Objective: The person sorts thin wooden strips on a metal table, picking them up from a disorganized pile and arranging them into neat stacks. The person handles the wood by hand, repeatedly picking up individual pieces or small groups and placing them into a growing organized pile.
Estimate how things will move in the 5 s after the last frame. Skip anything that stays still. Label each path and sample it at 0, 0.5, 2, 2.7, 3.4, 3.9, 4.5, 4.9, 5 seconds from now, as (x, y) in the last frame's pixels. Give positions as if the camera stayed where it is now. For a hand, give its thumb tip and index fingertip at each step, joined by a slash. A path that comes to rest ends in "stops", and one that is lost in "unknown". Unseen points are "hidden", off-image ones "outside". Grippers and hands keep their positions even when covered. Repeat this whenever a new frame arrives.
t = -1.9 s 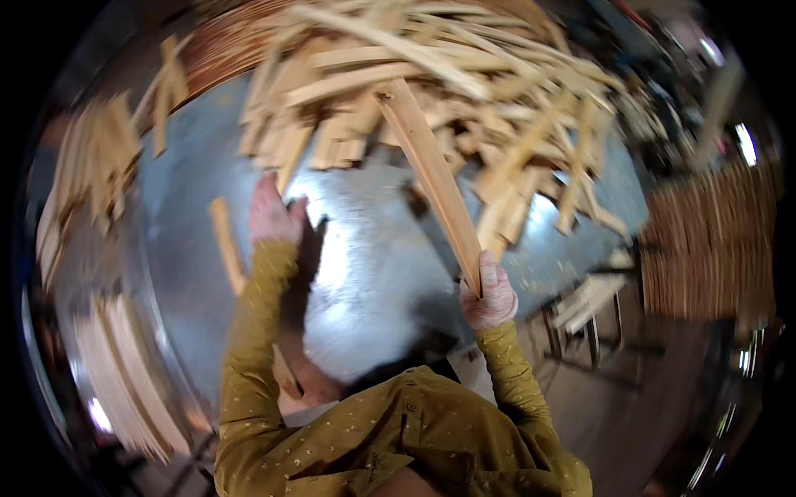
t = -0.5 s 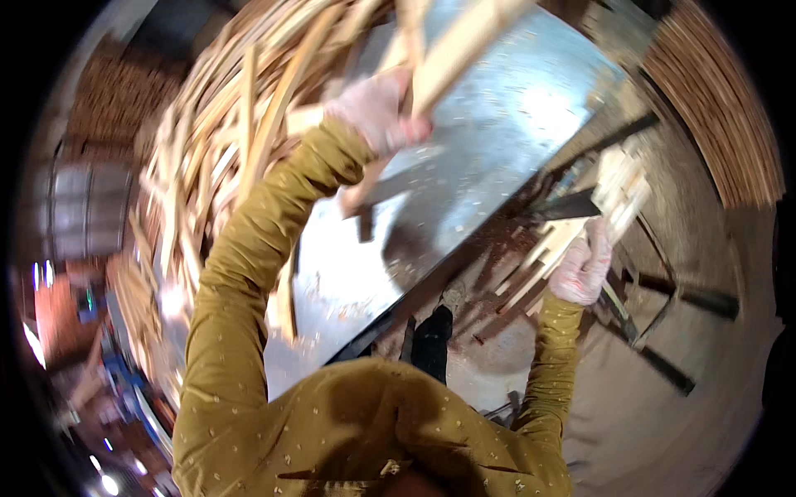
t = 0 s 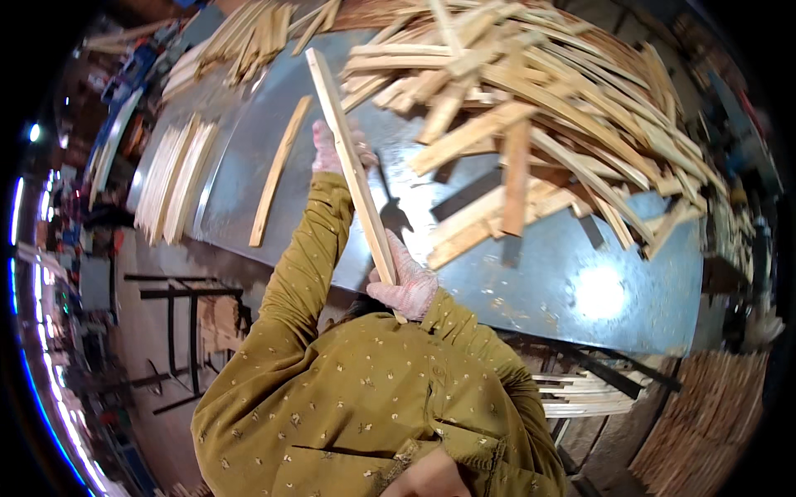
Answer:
curved wooden strip: (279, 168) (291, 163) (252, 149) (251, 189) (243, 186) stops
curved wooden strip: (352, 176) (321, 159) (281, 161) (256, 186) (250, 188) stops
orange-brown wooden strip: hidden hidden hidden hidden (452, 128) (525, 115) (504, 144) stops
pair of wooden strips: hidden hidden hidden hidden (479, 18) (491, 33) (372, 68) (305, 166) (290, 185)
left hand: (329, 119)/(357, 130) (286, 210)/(277, 203) (252, 181)/(248, 175) (254, 254)/(241, 242) (404, 143)/(427, 161) (470, 75)/(459, 42) (355, 126)/(378, 122) (327, 229)/(316, 213) (311, 233)/(299, 220)
right hand: (379, 289)/(387, 232) (330, 195)/(328, 195) (288, 198)/(306, 166) (449, 114)/(482, 96) (445, 127)/(453, 103) (530, 174)/(560, 158) (579, 174)/(606, 149) (312, 186)/(332, 164) (293, 200)/(320, 174)

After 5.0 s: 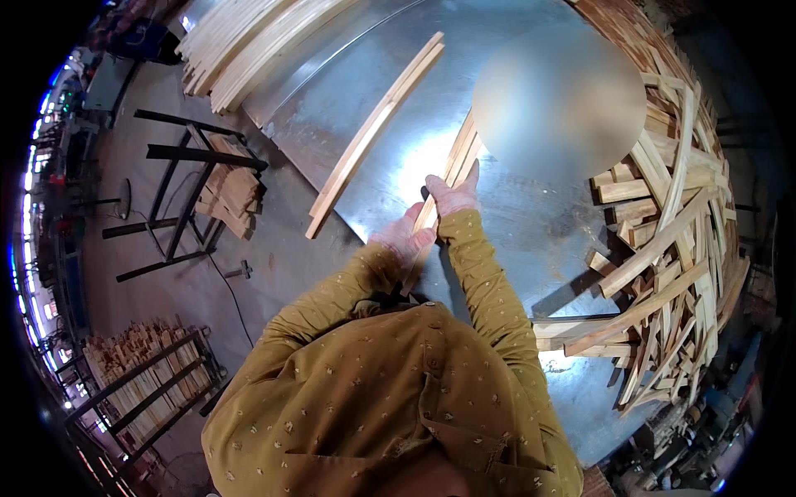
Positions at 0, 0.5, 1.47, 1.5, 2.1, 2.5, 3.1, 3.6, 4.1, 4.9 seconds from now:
curved wooden strip: (367, 129) (377, 106) (365, 118) stops
curved wooden strip: (374, 135) (385, 114) (373, 123) stops
pair of wooden strips: (450, 180) (407, 138) (380, 126) stops
yellowish wooden strip: hidden hidden (645, 218) (646, 221) (541, 155) (513, 188) outside stops
knotted pale wooden strip: hidden (642, 143) (642, 143) (642, 143) (642, 143) (629, 134) (723, 167) (560, 169) (510, 139) (510, 139)
tan wooden strip: hidden (630, 148) (630, 148) (630, 148) (630, 148) (618, 141) (710, 161) (560, 189) (562, 140) hidden
long pale wooden strip: hidden (684, 146) (684, 146) (684, 146) (684, 146) (671, 132) (736, 168) (560, 124) (523, 99) (523, 99)
left hand: (431, 241)/(416, 200) (370, 202)/(347, 160) (611, 247)/(602, 224) (617, 254)/(609, 240) (494, 163)/(516, 182) (451, 267)/(450, 282) outside (538, 182)/(546, 197) (521, 241)/(513, 190) (524, 20)/outside
right hand: (428, 179)/(470, 162) (393, 148)/(423, 149) (648, 216)/(643, 206) (648, 214)/(641, 205) (658, 195)/(685, 179) (652, 215)/(680, 180) (696, 206)/(695, 186) (567, 176)/(552, 164) (578, 143)/(592, 134) (644, 280)/(675, 286)

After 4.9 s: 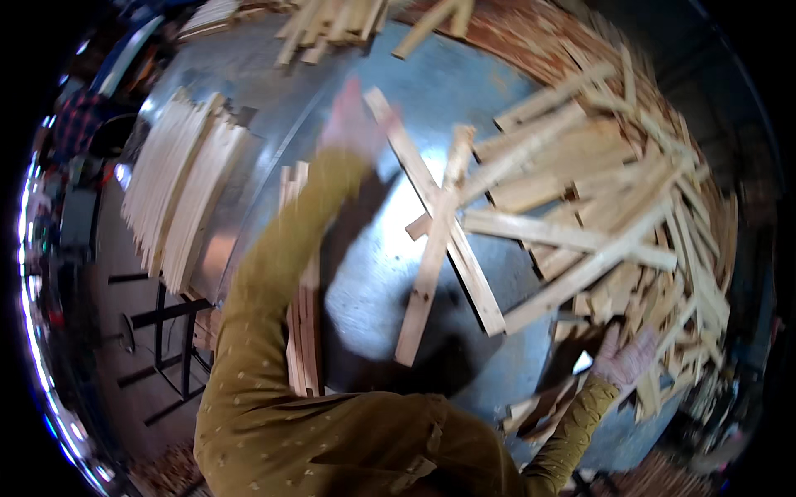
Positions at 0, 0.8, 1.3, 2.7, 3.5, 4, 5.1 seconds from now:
knotted pale wooden strip: (434, 248) (400, 309) (313, 279) (314, 340) hidden hidden hidden
pale wooden strip: hidden (554, 429) (504, 359) (325, 334) hidden hidden hidden
yellowish wooden strip: hidden hidden hidden (465, 307) (437, 398) outside hidden
left hand: (391, 122)/(348, 89) (376, 285)/(420, 287) (326, 308)/(301, 281) (444, 389)/(450, 363) (374, 388)/(391, 360) (527, 354)/(552, 318) (483, 426)/(485, 394)
right hand: (614, 331)/(650, 326) (577, 362)/(546, 350) (509, 281)/(499, 277) (497, 291)/(464, 238) (486, 420)/(523, 386) outside (586, 459)/(607, 446)

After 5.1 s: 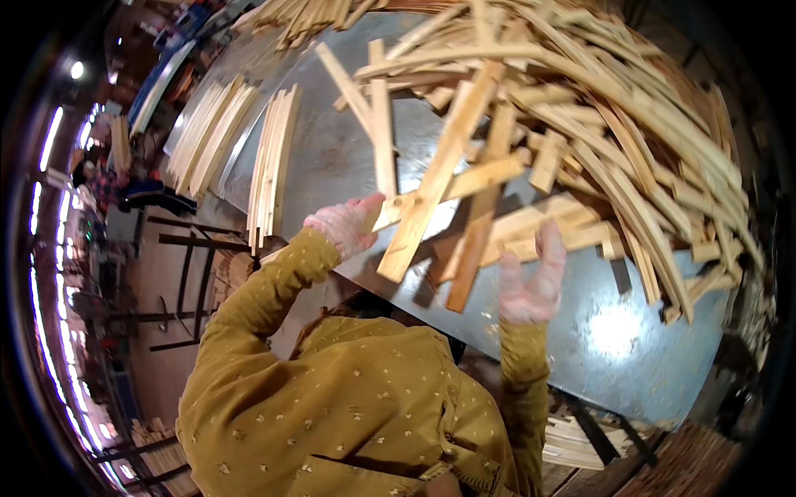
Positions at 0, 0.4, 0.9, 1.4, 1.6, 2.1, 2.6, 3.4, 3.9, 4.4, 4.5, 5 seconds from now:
knotted wooden strip: (442, 191) (263, 262) (296, 157) (297, 160) (289, 155) (289, 155) (289, 155) hidden hidden hidden hidden hidden
reddish wooden strip: hidden (441, 89) (348, 132) (354, 150) (358, 148) (402, 73) (363, 103) (301, 168) (247, 139) (270, 62) (267, 44) hidden
curved pale wooden strip: hidden hidden hidden (253, 171) (253, 171) (197, 132) (211, 142) (211, 142) (211, 142) hidden hidden hidden
tan wooden strip: hidden hidden hidden hidden hidden hidden hidden (362, 62) (371, 56) (352, 83) (346, 86) (304, 97)
left hand: (381, 239)/(380, 200) (250, 285)/(250, 275) (293, 173)/(289, 161) (303, 204)/(298, 180) (300, 197)/(302, 173) (197, 177)/(190, 162) (228, 169)/(219, 159) (244, 173)/(237, 164) (227, 160)/(265, 161) (266, 89)/(266, 86) (265, 56)/(259, 56) (295, 131)/(321, 138)
right hand: (521, 267)/(545, 234) (426, 97)/(424, 70) (334, 115)/(345, 122) (339, 133)/(363, 137) (343, 136)/(366, 139) (401, 90)/(431, 73) (356, 111)/(366, 117) (298, 161)/(301, 174) (364, 99)/(388, 76) (355, 152)/(376, 138) (347, 156)/(369, 144) (388, 185)/(424, 157)

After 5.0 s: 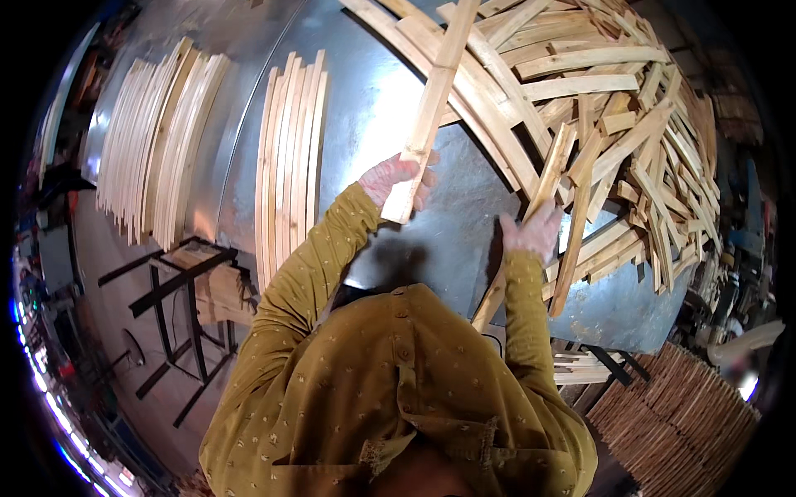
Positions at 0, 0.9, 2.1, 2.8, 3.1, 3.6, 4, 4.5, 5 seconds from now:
long pale wooden strip: (429, 77) (431, 126) (341, 159) (348, 144) (332, 138) hidden hidden hidden hidden
tan wooden strip: (433, 106) (333, 164) (333, 164) hidden hidden hidden hidden hidden hidden
pale wooden strip: (479, 99) (492, 148) (382, 161) (415, 143) (374, 162) (290, 82) hidden hidden hidden
orange-edged wooden strip: (532, 217) (510, 219) (404, 168) (424, 177) (385, 168) (333, 158) (329, 148) (329, 148) hidden
knotted wooden strip: hidden hidden (451, 54) (451, 54) (451, 54) (451, 54) (447, 53) (377, 133) (328, 153)
pale wooden strip: hidden hidden (513, 96) (513, 96) (513, 96) (513, 96) (513, 96) (477, 110) (342, 157)
left hand: (408, 155)/(433, 160) (390, 220)/(368, 189) (350, 234)/(326, 208) (331, 242)/(323, 210) (371, 226)/(347, 188) (279, 125)/(280, 115) (391, 108)/(401, 110) (379, 188)/(354, 176) (363, 228)/(346, 188)
right hand: (504, 217)/(548, 198) (499, 215)/(479, 194) (385, 193)/(396, 159) (408, 189)/(405, 178) (367, 192)/(368, 185) (320, 174)/(352, 153) (478, 121)/(491, 101) (474, 168)/(486, 148) (530, 204)/(573, 194)

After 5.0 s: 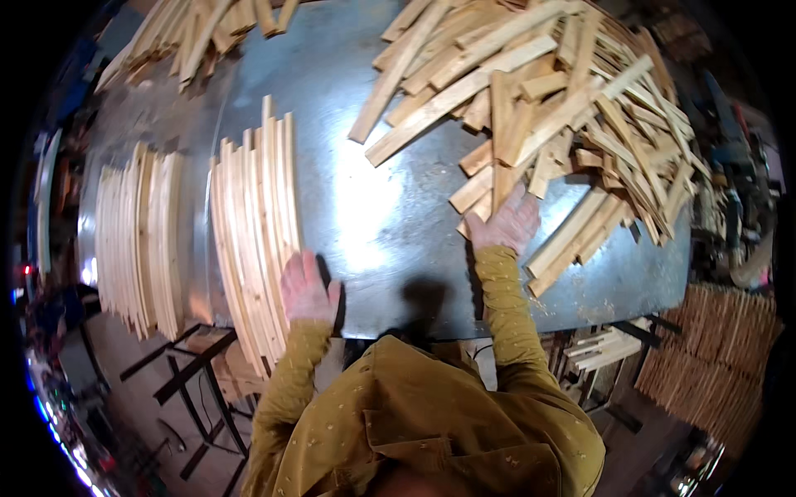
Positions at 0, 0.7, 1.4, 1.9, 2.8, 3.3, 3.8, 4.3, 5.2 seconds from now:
rough yellowish wooden strip: (502, 139) (327, 135) (224, 73) hidden hidden hidden hidden hidden hidden
orange-brown wooden strip: hidden (430, 160) (426, 152) (412, 197) (396, 218) (341, 196) (201, 23) hidden hidden
whitish wooden strip: hidden (462, 93) (472, 113) (351, 154) (318, 211) (300, 206) stops
golden wooden strip: hidden hidden hidden hidden (514, 131) (514, 131) (514, 131) (500, 164) (341, 231)
long pale wooden strip: hidden hidden hidden hidden (530, 140) (530, 140) (530, 140) (530, 140) (432, 229)
left hand: (334, 283)/(306, 251) (327, 198)/(335, 182) (220, 101)/(239, 99) (387, 175)/(394, 175) (348, 293)/(321, 279) (367, 275)/(383, 270) (223, 55)/(236, 62) (433, 179)/(442, 188) (325, 264)/(355, 256)
right hand: (489, 209)/(527, 184) (427, 213)/(423, 198) (423, 199)/(465, 166) (407, 199)/(391, 188) (419, 267)/(393, 256) (361, 228)/(373, 189) (502, 180)/(518, 167) (473, 196)/(473, 188) (434, 224)/(427, 209)

